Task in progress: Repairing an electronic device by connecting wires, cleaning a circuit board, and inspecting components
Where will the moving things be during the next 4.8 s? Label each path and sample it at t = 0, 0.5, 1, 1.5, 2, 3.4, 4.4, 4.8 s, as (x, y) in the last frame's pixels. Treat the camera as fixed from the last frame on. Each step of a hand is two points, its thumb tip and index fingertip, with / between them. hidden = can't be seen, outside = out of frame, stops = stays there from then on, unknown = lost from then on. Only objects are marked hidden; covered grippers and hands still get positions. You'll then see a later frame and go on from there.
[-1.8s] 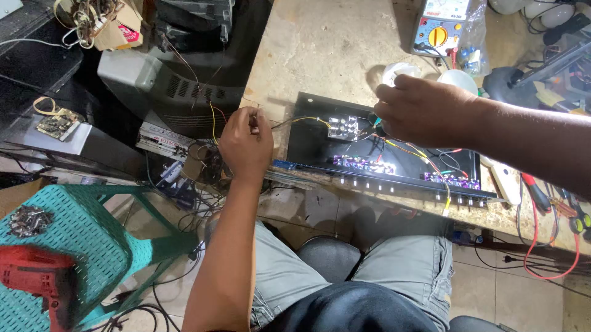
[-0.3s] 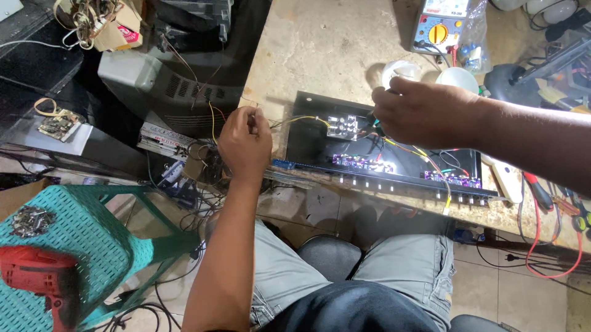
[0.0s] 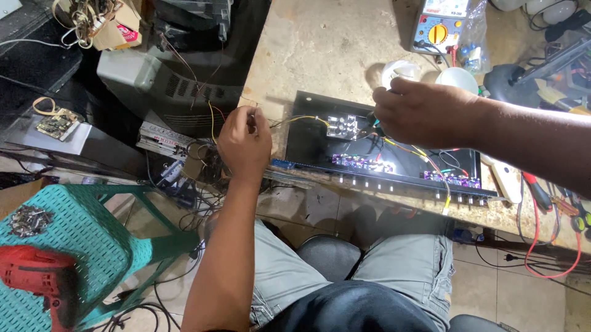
teal-handled pliers: (374, 124) (374, 128) (383, 126) (377, 124) (377, 123) (516, 195) (524, 182) (528, 187)
black metal chassis with circuit boards: (385, 148) (385, 148) (385, 148) (385, 148) (385, 148) (398, 156) (408, 153) (411, 154)
twisted yellow and black wire: (299, 117) (299, 117) (299, 116) (299, 118) (300, 117) (317, 122) (323, 124) (323, 123)
left hand: (253, 110)/(257, 115) (253, 111)/(257, 118) (254, 112)/(256, 114) (255, 113)/(257, 115) (254, 111)/(256, 115) (325, 132)/(328, 119) (344, 141)/(344, 134) (348, 145)/(344, 131)
right hand: (413, 118)/(405, 115) (409, 121)/(408, 118) (387, 133)/(413, 125) (409, 125)/(410, 119) (413, 122)/(410, 118) (514, 207)/(520, 222) (516, 189)/(530, 199) (518, 194)/(532, 202)

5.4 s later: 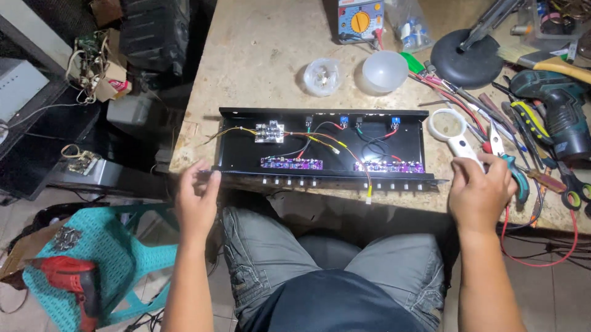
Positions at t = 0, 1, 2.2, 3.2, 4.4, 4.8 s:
long wire with yellow sleeves and white connector: (343, 145) (343, 145) (343, 145) (343, 145) (308, 135) (321, 137)
short wire with yellow sleeve and white connector: (316, 140) (316, 140) (316, 140) (316, 140) (299, 144) (309, 146)
left hand: (216, 175)/(207, 163) (224, 137)/(217, 129) (265, 219)/(252, 211) (270, 157)/(272, 150) (280, 144)/(290, 136) (290, 144)/(296, 136)
right hand: (457, 167)/(456, 162) (425, 143)/(426, 145) (457, 141)/(437, 149) (450, 144)/(446, 153) (304, 145)/(306, 154) (328, 162)/(331, 158)

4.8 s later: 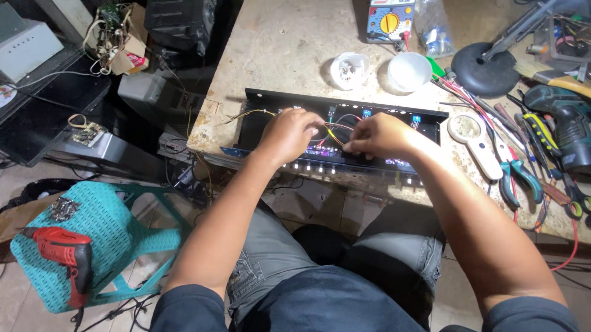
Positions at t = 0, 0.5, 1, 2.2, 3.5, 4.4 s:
long wire with yellow sleeves and white connector: (344, 128) (365, 136) (348, 111) (337, 120) (321, 138) (350, 145)
short wire with yellow sleeve and white connector: (331, 135) (346, 143) (311, 147) (298, 134) (322, 110) (315, 133)
left hand: (313, 131)/(320, 124) (342, 151)/(343, 142) (310, 151)/(314, 142) (295, 138)/(304, 131) (315, 135)/(309, 130) (302, 134)/(310, 130)
right hand: (350, 151)/(352, 149) (378, 157)/(386, 154) (353, 121)/(353, 125) (338, 139)/(340, 134) (323, 143)/(328, 135) (408, 154)/(405, 155)

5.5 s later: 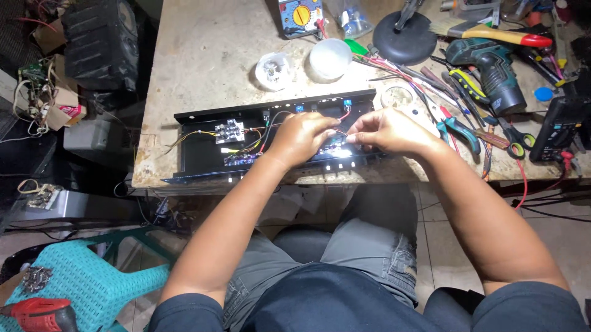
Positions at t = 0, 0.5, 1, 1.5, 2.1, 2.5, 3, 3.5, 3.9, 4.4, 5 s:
left hand: (332, 133)/(337, 125) (333, 127)/(334, 125) (332, 138)/(336, 135) (331, 133)/(334, 128) (323, 138)/(332, 127) (327, 140)/(333, 140) (334, 139)/(340, 142) (327, 141)/(333, 146) (323, 139)/(323, 146) (328, 135)/(338, 134) (327, 140)/(327, 137)

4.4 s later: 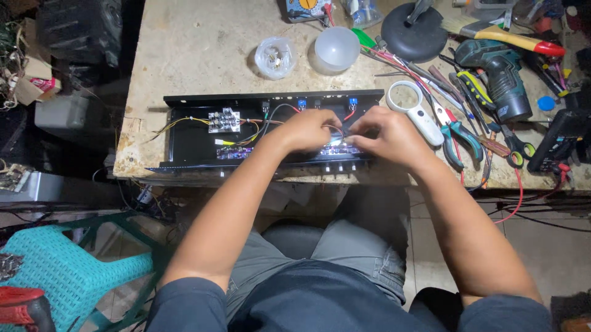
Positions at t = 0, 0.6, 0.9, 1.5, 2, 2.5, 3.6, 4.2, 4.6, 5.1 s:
long wire with yellow sleeves and white connector: (336, 129) (334, 130) (335, 130) (335, 127) (335, 130) (333, 127) (303, 128) (301, 117) (244, 121) (244, 121)
short wire with yellow sleeve and white connector: (230, 143) (230, 143) (230, 143) (230, 143) (230, 143) (230, 143) (250, 138) (229, 145) (222, 130) (238, 133)
left hand: (329, 129)/(339, 128) (328, 135)/(329, 132) (327, 139)/(328, 134) (324, 140)/(327, 135) (320, 134)/(327, 130) (309, 132)/(318, 129) (241, 127)/(258, 123) (222, 140)/(223, 138) (215, 123)/(222, 121) (235, 131)/(237, 124)
right hand: (351, 139)/(352, 134) (354, 138)/(344, 131) (354, 138)/(342, 133) (354, 130)/(344, 124) (356, 134)/(345, 130) (354, 132)/(347, 127) (330, 132)/(327, 128) (314, 123)/(314, 113) (255, 139)/(256, 136) (259, 139)/(261, 122)

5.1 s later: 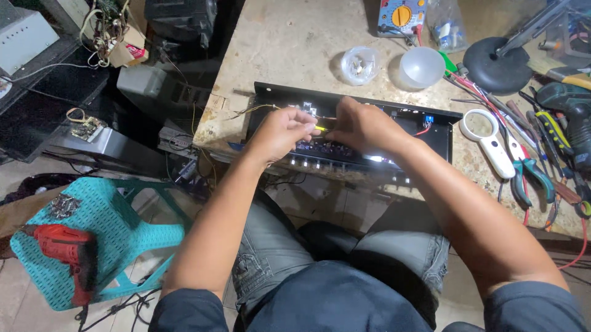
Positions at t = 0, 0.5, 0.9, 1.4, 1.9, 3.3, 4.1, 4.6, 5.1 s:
short wire with yellow sleeve and white connector: (319, 128) (317, 132) (320, 140) (314, 141) hidden hidden (327, 122) (335, 132) (337, 128)
left hand: (314, 126)/(314, 121) (310, 142)/(313, 128) (315, 142)/(319, 134) (311, 140)/(318, 135) (314, 138)/(321, 136) (305, 140)/(317, 139) (318, 129)/(325, 123) (327, 137)/(329, 134) (329, 135)/(331, 131)
right hand: (333, 139)/(338, 123) (326, 131)/(324, 130) (324, 140)/(322, 136) (318, 139)/(320, 137) (316, 132)/(324, 135) (312, 139)/(318, 139) (349, 135)/(345, 130) (350, 145)/(341, 140) (423, 137)/(417, 128)

